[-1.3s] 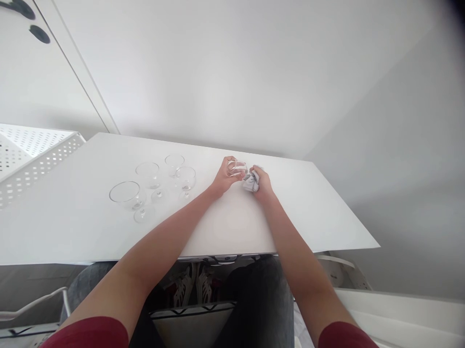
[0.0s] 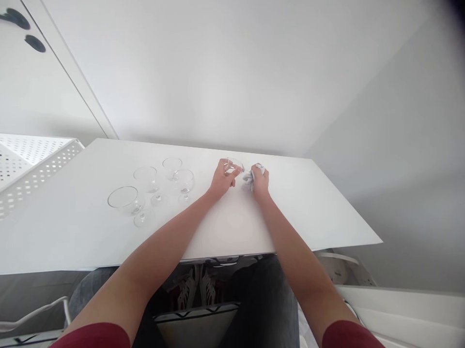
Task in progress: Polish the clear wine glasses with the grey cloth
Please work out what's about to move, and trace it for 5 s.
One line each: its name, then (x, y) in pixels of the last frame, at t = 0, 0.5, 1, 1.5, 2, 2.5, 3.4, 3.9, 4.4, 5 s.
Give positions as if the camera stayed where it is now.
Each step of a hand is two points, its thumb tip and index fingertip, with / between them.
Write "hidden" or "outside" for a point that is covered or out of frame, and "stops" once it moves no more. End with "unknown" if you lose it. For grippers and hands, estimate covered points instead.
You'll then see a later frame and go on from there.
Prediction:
grey cloth: (252, 176) (252, 176) (251, 177) (249, 178) (236, 186) (239, 182) (259, 184) (243, 180) (244, 178) (246, 176)
clear wine glass: (235, 168) (234, 166) (233, 165) (232, 166) (233, 165) (246, 165) (279, 170) stops
clear wine glass: (185, 183) (185, 183) (185, 183) (185, 183) (185, 183) (185, 183) (185, 183) (185, 183) (213, 172) (240, 162)
left hand: (241, 167)/(233, 166) (237, 163)/(232, 166) (235, 162)/(232, 167) (241, 168)/(232, 159) (241, 169)/(233, 155) (239, 168)/(229, 157) (229, 165)/(230, 170) (227, 164)/(228, 170) (219, 160)/(223, 167) (221, 156)/(225, 156)
right hand: (251, 167)/(253, 173) (252, 166)/(253, 172) (253, 165)/(253, 171) (254, 165)/(252, 173) (236, 188)/(225, 180) (240, 184)/(235, 179) (261, 185)/(261, 184) (237, 179)/(238, 183) unknown

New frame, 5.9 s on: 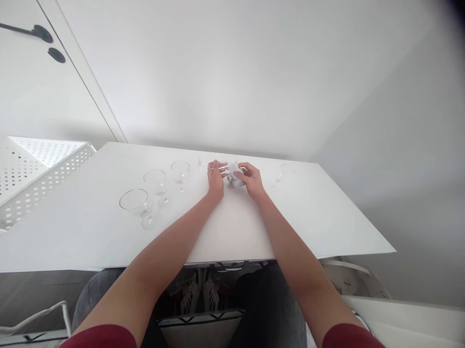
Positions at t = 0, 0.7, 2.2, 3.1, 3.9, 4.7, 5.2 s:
grey cloth: (235, 175) (226, 182) (235, 172) (236, 173) (239, 174) (243, 172) (243, 175)
clear wine glass: (218, 168) (215, 165) (221, 162) (224, 161) (225, 163) (227, 165) (232, 169)
left hand: (216, 159)/(220, 164) (215, 159)/(219, 164) (225, 159)/(228, 156) (231, 162)/(228, 156) (234, 163)/(231, 156) (234, 164)/(234, 157) (241, 168)/(238, 157)
right hand: (236, 172)/(238, 169) (224, 184)/(219, 181) (235, 169)/(232, 164) (238, 168)/(237, 169) (241, 165)/(240, 171) (247, 162)/(245, 165) (250, 159)/(242, 162)

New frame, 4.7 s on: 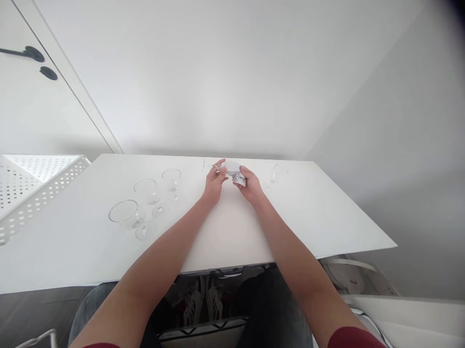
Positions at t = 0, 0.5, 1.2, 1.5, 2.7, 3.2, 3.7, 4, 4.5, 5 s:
grey cloth: (237, 176) (236, 179) (248, 183) (241, 173) (233, 165) (238, 166) (239, 167) (239, 173) (230, 173) (248, 169)
clear wine glass: (221, 169) (226, 173) (241, 176) (224, 171) (226, 170) (230, 169) (233, 170) (234, 170) (229, 172) (242, 173)
left hand: (226, 168)/(227, 161) (233, 172)/(230, 161) (239, 180)/(242, 183) (233, 178)/(228, 173) (237, 175)/(236, 178) (235, 184)/(235, 183) (239, 174)/(236, 185) (239, 176)/(236, 181) (242, 183)/(241, 180) (239, 181)/(237, 189)
right hand: (239, 165)/(238, 169) (242, 162)/(235, 166) (251, 165)/(239, 164) (248, 164)/(244, 160) (258, 158)/(237, 163) (249, 160)/(241, 168) (238, 170)/(242, 171) (239, 172)/(243, 163) (233, 169)/(231, 166) (248, 163)/(248, 162)

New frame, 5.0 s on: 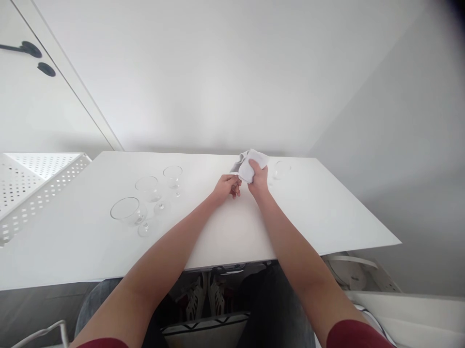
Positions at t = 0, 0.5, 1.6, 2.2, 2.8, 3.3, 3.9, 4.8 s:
grey cloth: (250, 165) (246, 167) (243, 165) (227, 180) (231, 179) (231, 181) (237, 178) (244, 172)
clear wine glass: (244, 170) (243, 172) (229, 171) (223, 169) (225, 167) (227, 167) (231, 171) (237, 172)
left hand: (241, 178)/(239, 186) (236, 183)/(236, 190) (223, 165)/(224, 169) (222, 160)/(224, 162) (225, 162)/(226, 161) (229, 164)/(232, 164) (234, 168)/(236, 163) (238, 169)/(239, 163)
right hand: (250, 159)/(250, 158) (243, 165)/(245, 166) (242, 157)/(238, 162) (220, 182)/(221, 177) (225, 173)/(225, 176) (226, 175)/(225, 176) (237, 160)/(229, 168) (249, 155)/(238, 165)

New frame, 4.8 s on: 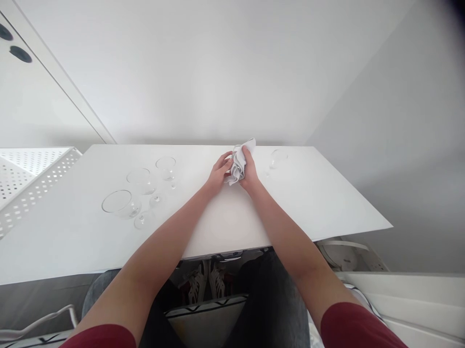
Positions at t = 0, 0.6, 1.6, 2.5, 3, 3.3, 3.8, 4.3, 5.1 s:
grey cloth: (240, 162) (229, 170) (223, 174) (225, 171) (224, 170) (226, 182) (228, 168) (235, 167) (231, 168)
clear wine glass: (233, 162) (224, 164) (217, 160) (216, 160) (217, 163) (219, 162) stops
left hand: (234, 159)/(235, 153) (223, 153)/(229, 159) (215, 150)/(219, 153) (204, 148)/(212, 153) (202, 148)/(210, 153) (209, 148)/(219, 154) (224, 154)/(222, 151) (228, 159)/(214, 150) (235, 164)/(220, 151)
right hand: (244, 145)/(234, 155) (227, 154)/(224, 165) (215, 175)/(217, 171) (224, 161)/(226, 161) (224, 158)/(221, 169) (220, 170)/(218, 171) (230, 154)/(235, 159) (249, 149)/(242, 157) (231, 161)/(231, 155)

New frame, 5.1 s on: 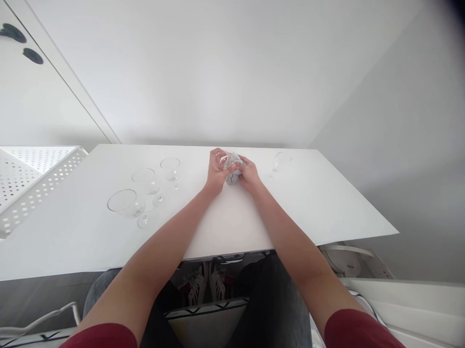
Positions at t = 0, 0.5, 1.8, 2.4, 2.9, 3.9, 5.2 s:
clear wine glass: (226, 161) (225, 160) (219, 157) (217, 154) (224, 158) (265, 166) (271, 164)
left hand: (238, 166)/(224, 153) (238, 164)/(225, 154) (230, 159)/(217, 151) (230, 159)/(216, 152) (234, 163)/(225, 154) (225, 156)/(228, 161) (225, 157)/(228, 162)
right hand: (234, 163)/(235, 156) (237, 160)/(238, 155) (234, 160)/(232, 157) (230, 176)/(218, 173) (224, 183)/(221, 177) (256, 194)/(256, 181) (261, 191)/(261, 179)

